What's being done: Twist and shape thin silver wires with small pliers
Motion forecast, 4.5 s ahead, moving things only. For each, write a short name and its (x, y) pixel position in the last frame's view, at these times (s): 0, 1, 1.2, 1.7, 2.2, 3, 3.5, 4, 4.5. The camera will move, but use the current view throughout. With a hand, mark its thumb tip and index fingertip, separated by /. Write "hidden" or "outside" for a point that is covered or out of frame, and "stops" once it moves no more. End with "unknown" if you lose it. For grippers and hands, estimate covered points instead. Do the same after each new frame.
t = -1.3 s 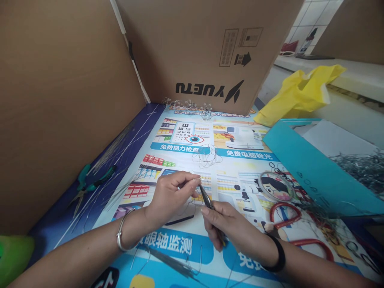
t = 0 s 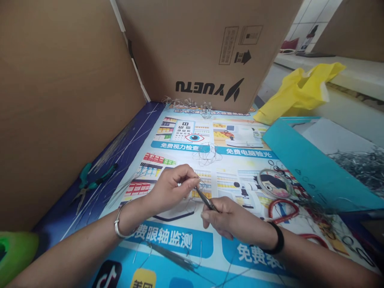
small dark pliers: (208, 203) (208, 206) (210, 214) (208, 172) (212, 165) (204, 175) (204, 175) stops
thin silver wire piece: (194, 185) (194, 188) (195, 185) (197, 176) (197, 174) (193, 174) (192, 173) (186, 169) (194, 172)
left hand: (198, 179)/(195, 186) (201, 180)/(197, 185) (200, 178)/(197, 183) (194, 175)/(197, 176) (191, 174)/(193, 175) (185, 185)/(183, 189) (181, 178)/(181, 183) (181, 168)/(182, 171) (190, 171)/(192, 171)
right hand: (200, 214)/(206, 227) (200, 215)/(208, 230) (201, 226)/(213, 233) (199, 179)/(205, 180) (198, 174)/(202, 177) stops

